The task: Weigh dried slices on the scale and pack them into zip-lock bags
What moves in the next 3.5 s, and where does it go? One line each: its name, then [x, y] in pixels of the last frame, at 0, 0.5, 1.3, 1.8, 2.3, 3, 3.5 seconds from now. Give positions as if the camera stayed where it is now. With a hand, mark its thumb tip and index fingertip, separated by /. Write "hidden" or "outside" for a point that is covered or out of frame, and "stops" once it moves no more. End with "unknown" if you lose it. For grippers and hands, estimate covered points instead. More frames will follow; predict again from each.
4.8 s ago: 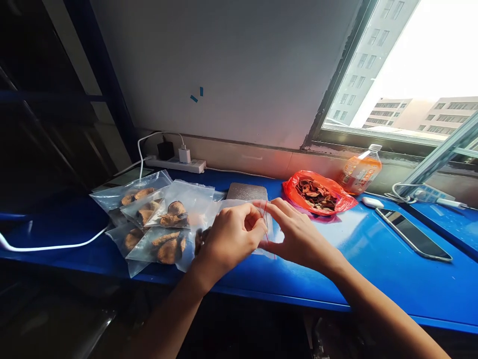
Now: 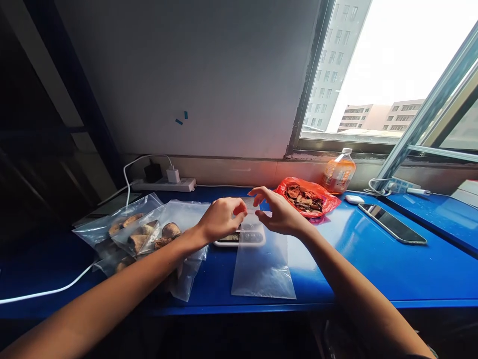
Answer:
clear zip-lock bag: [263, 254] [266, 260] [249, 227] [293, 241] [297, 254] stops
clear zip-lock bag: [176, 267] [176, 267] [176, 267] [176, 267] [176, 267] [211, 253] [239, 257]
left hand: [245, 214]/[245, 216] [248, 213]/[246, 218] [229, 198]/[229, 201] [215, 203]/[218, 206] [194, 211]/[197, 209] [234, 214]/[239, 218] [247, 222]/[254, 228]
right hand: [260, 213]/[250, 198] [256, 213]/[249, 205] [295, 187]/[293, 182] [288, 196]/[284, 200] unknown

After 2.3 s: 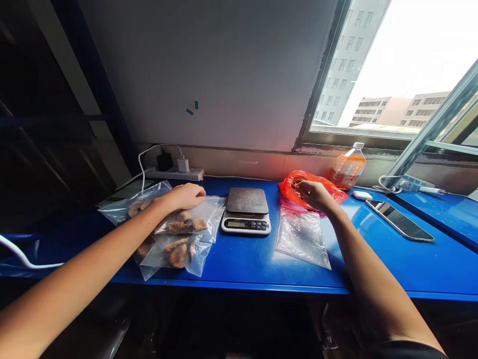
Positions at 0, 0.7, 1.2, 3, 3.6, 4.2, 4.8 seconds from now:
clear zip-lock bag: [178, 244] [221, 234] [247, 240] hidden [342, 142] [272, 165] [260, 202]
left hand: [203, 199]/[205, 197] [241, 201]/[246, 206] [254, 209]/[260, 215] [209, 194]/[210, 183] [215, 198]/[216, 191] [243, 182]/[243, 190] [234, 194]/[229, 197]

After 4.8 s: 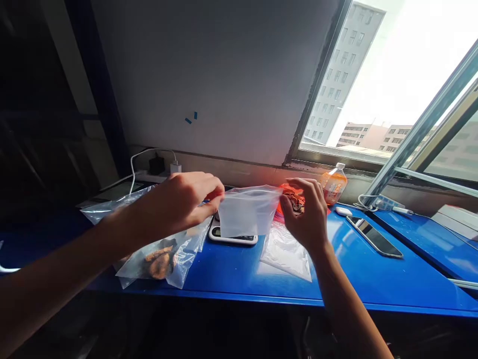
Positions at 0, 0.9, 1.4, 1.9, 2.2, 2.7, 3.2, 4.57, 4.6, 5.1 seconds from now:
clear zip-lock bag: [249, 209] [224, 194] [237, 185] [244, 185] [246, 185] [245, 190] [246, 208] [291, 235] [291, 235] [287, 233]
left hand: [226, 201]/[221, 204] [223, 178]/[218, 180] unknown
right hand: [288, 195]/[288, 183] [233, 181]/[220, 160] [256, 172]/[255, 154] [282, 171]/[282, 167] [263, 175]/[260, 178] [266, 172]/[262, 180] [271, 192]/[274, 204] [314, 228]/[311, 226] [316, 228]/[313, 226] [286, 246]/[286, 224]

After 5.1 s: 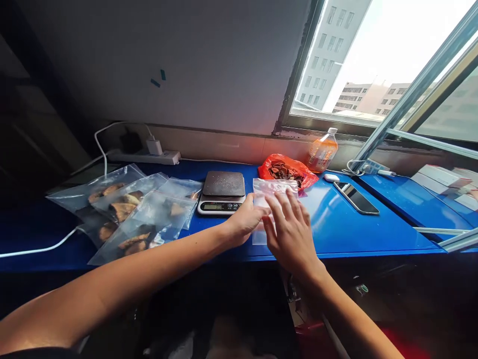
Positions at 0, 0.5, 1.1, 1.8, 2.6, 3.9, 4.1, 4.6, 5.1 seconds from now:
clear zip-lock bag: [273, 204] [272, 217] [272, 217] [272, 217] [279, 216] [224, 223] [219, 226] [196, 222] [190, 206]
clear zip-lock bag: [142, 231] [142, 231] [152, 241] [146, 242] [138, 243] stops
right hand: [270, 216]/[271, 197] [254, 216]/[258, 199] [256, 216]/[259, 201] [255, 216]/[258, 201] [286, 191]/[281, 187] [226, 181]/[226, 182] [228, 184]/[228, 187] [225, 184]/[225, 181] [211, 197]/[213, 198]

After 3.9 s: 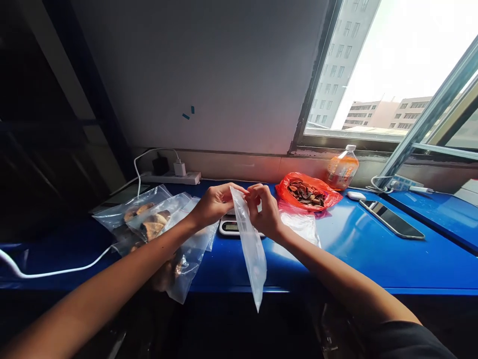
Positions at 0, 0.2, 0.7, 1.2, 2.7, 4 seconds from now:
clear zip-lock bag: [250, 244] [245, 247] [222, 241] [218, 225] [235, 212] [252, 250]
left hand: [249, 207]/[247, 199] [248, 205]/[245, 205] [242, 207]/[242, 207] [231, 191]/[226, 189] [227, 185]/[227, 188] [243, 216]/[245, 220]
right hand: [250, 199]/[251, 201] [251, 203]/[252, 205] [249, 202]/[249, 199] [238, 216]/[238, 216] [240, 213]/[239, 213] [255, 212]/[250, 203]

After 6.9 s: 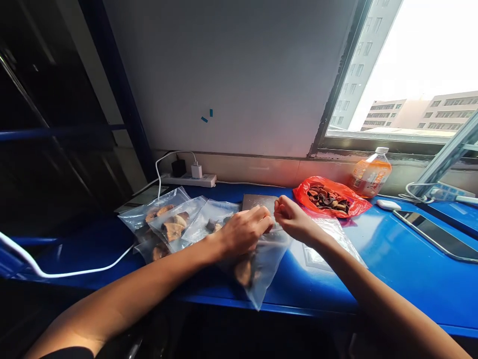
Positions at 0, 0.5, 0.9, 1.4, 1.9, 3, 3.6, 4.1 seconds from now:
clear zip-lock bag: [254, 259] [261, 240] [265, 189] [363, 179] [349, 178] [267, 189] [267, 244] [267, 282]
left hand: [261, 229]/[267, 234] [252, 200]/[252, 203] [232, 176]/[234, 179] [254, 209]/[257, 199] [250, 207]/[255, 199] [236, 182]/[236, 186] [254, 203]/[251, 207] [264, 222]/[264, 227]
right hand: [274, 217]/[279, 215] [287, 198]/[286, 204] [279, 200]/[276, 193] [381, 178]/[374, 185] [357, 158]/[361, 167] [306, 191]/[299, 197] [279, 209]/[280, 195] [269, 227]/[261, 210]

